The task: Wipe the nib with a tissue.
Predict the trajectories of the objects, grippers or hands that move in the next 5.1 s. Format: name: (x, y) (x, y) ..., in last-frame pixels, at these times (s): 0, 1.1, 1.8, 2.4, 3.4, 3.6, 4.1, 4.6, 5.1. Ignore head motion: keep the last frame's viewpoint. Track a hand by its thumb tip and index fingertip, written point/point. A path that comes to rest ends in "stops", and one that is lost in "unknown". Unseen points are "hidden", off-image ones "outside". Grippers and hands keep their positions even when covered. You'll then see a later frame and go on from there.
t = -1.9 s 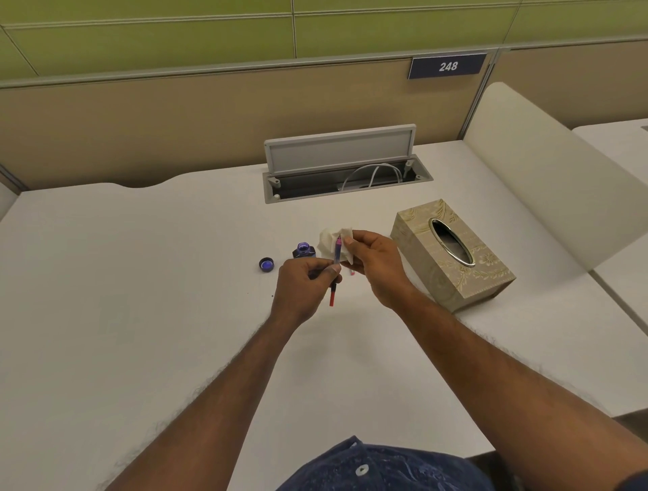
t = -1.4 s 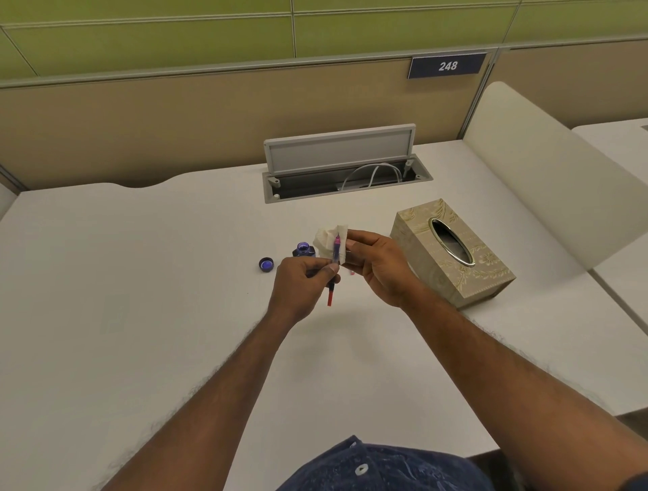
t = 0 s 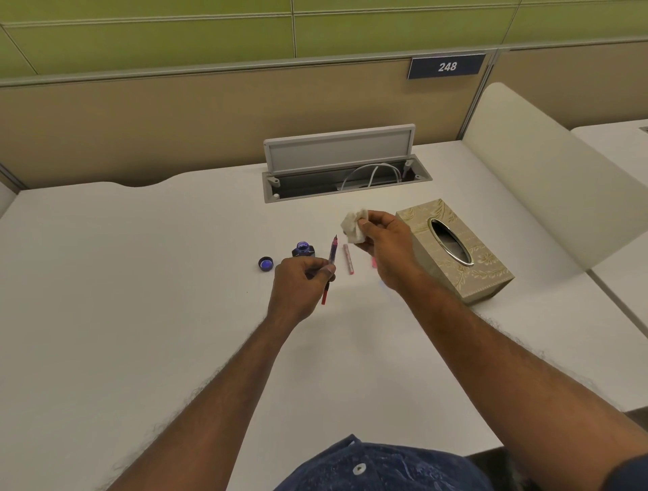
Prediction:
crumpled white tissue: (353, 226) (349, 231) (342, 236) (342, 239) (352, 233) (344, 234) (344, 238) (356, 250) (360, 280)
right hand: (360, 221)/(359, 215) (349, 233)/(348, 224) (344, 236)/(342, 229) (344, 238)/(340, 231) (353, 231)/(353, 223) (344, 233)/(343, 226) (347, 239)/(347, 232) (360, 243)/(356, 239) (363, 276)/(356, 276)

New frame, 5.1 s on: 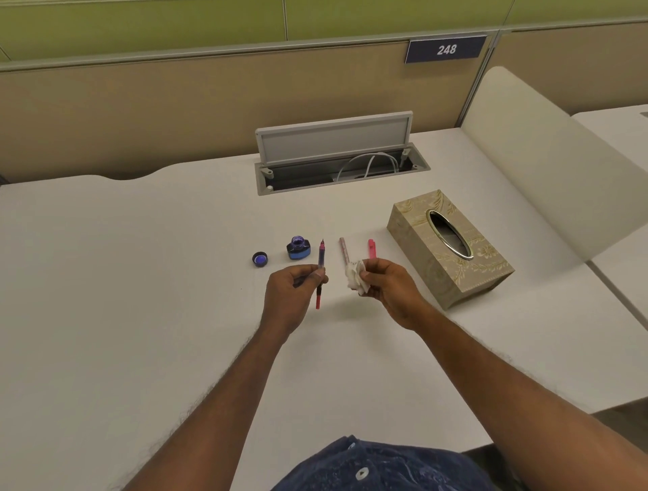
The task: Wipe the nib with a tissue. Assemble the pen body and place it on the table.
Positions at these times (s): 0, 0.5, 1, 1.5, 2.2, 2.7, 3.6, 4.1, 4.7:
crumpled white tissue: (356, 276) (356, 295) (363, 284) stops
fountain pen nib section with ink converter: (321, 272) (322, 269) (318, 262) (310, 252) (297, 217) (314, 226) (316, 236) (318, 243) (317, 243)
pale pink pen barrel: (343, 251) (343, 251) (343, 251) (338, 242) (326, 266) (330, 258) (329, 260) (331, 267) (327, 266)
left hand: (318, 269)/(321, 270) (321, 267)/(322, 266) (318, 260)/(315, 258) (308, 250)/(309, 249) (296, 217)/(298, 217) (316, 234)/(318, 234) (314, 239)/(328, 241) (315, 246)/(329, 246) (312, 247)/(327, 248)
right hand: (360, 272)/(353, 272) (357, 293)/(359, 292) (347, 251)/(356, 258) (343, 254)/(349, 257) (329, 282)/(335, 280) (333, 273)/(337, 273) (333, 267)/(331, 262) (324, 267)/(332, 264) (336, 263)/(321, 271)

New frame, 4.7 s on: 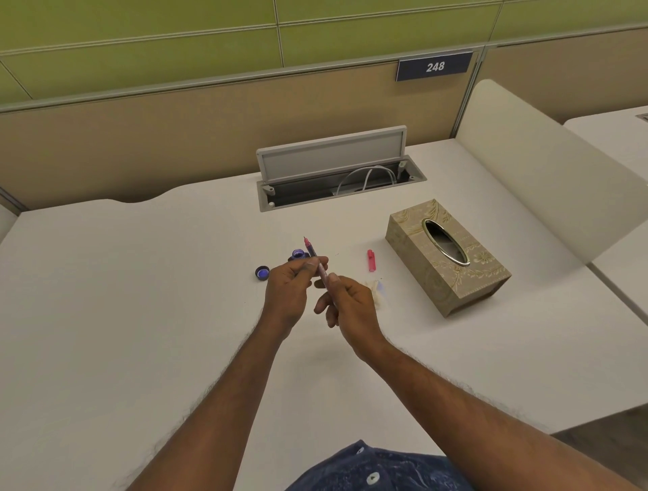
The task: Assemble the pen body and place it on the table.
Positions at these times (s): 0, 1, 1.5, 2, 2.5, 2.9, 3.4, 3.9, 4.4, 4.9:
fountain pen nib section with ink converter: (314, 255) (319, 255) (321, 257) (322, 259) (323, 260) (335, 241) (338, 255) stops
pale pink pen barrel: (324, 276) (332, 280) (333, 280) (331, 288) (330, 288) (341, 254) (342, 266) (342, 267) (339, 268) (343, 276)
left hand: (309, 259)/(324, 259) (317, 259)/(330, 258) (321, 255)/(325, 257) (319, 258)/(328, 260) (318, 256)/(328, 256) (298, 246)/(300, 246) (288, 244)/(294, 246) (286, 245)/(294, 250) stops
right hand: (332, 274)/(319, 282) (327, 283)/(334, 280) (334, 280)/(328, 286) (330, 283)/(326, 290) (325, 280)/(327, 285) (337, 257)/(345, 260) (338, 268)/(347, 269) (336, 266)/(351, 264) (329, 270)/(347, 272) (349, 277)/(362, 267)

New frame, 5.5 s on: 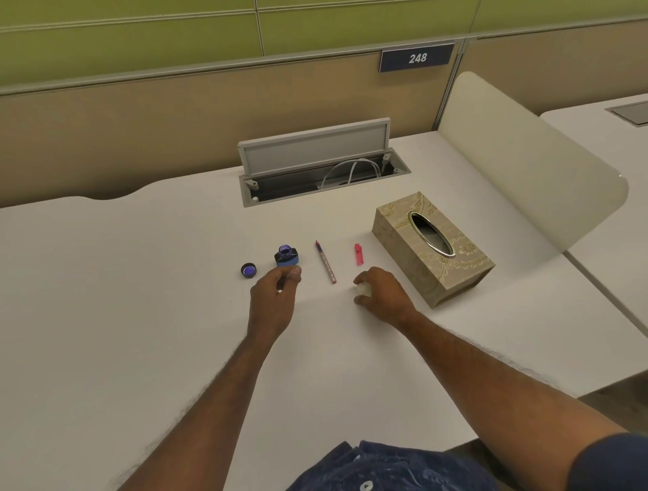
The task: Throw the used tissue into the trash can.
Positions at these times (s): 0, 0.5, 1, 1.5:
crumpled white tissue: (362, 291) (411, 306) (604, 386) outside
left hand: (295, 270)/(301, 276) (376, 311)/(376, 295) (536, 385)/(541, 363) outside
right hand: (354, 299)/(357, 281) (381, 303)/(389, 296) (537, 369)/(537, 366) outside

